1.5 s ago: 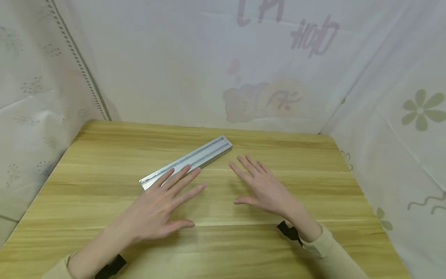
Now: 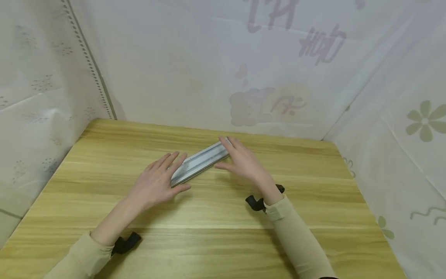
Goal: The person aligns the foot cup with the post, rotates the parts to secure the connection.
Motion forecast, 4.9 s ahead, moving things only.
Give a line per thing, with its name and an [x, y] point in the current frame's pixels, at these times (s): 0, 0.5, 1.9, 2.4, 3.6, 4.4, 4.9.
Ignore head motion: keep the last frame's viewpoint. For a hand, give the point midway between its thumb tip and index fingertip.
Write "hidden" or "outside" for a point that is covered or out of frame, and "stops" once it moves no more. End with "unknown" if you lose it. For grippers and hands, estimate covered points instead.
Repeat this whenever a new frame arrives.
silver aluminum post: [190, 165] [191, 165] [195, 161] [208, 150] [230, 133] [232, 134] [232, 137]
left hand: [181, 170] [176, 169] [172, 172] [181, 165] [207, 158] [219, 156] [221, 155]
right hand: [212, 151] [211, 149] [218, 145] [227, 133] [245, 101] [236, 103] [233, 106]

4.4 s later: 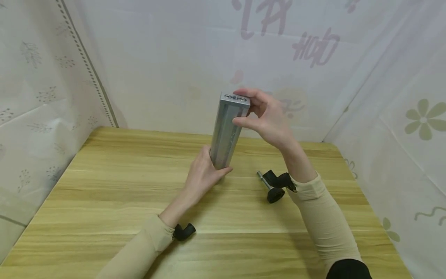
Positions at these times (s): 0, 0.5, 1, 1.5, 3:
left hand: [217, 160] [219, 159] [219, 159] [219, 157] [223, 128]
right hand: [229, 107] [227, 110] [227, 113] [228, 109] [259, 135]

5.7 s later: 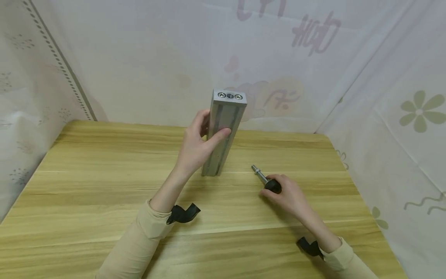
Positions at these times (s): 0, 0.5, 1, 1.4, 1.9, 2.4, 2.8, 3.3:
black foot cup with threaded bolt: [268, 181] [270, 174] [274, 162] [277, 152] [284, 129] [293, 103] [299, 82] [291, 62]
right hand: [259, 186] [263, 178] [270, 164] [275, 151] [286, 126] [301, 99] [313, 71] [306, 41]

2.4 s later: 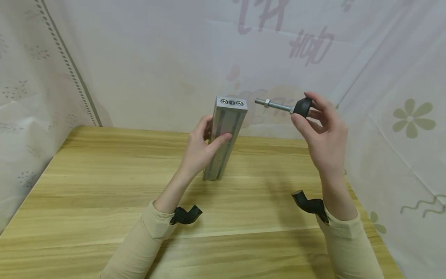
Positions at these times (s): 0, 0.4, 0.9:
black foot cup with threaded bolt: [289, 108] [294, 89] [285, 71]
right hand: [296, 104] [306, 79] [299, 53]

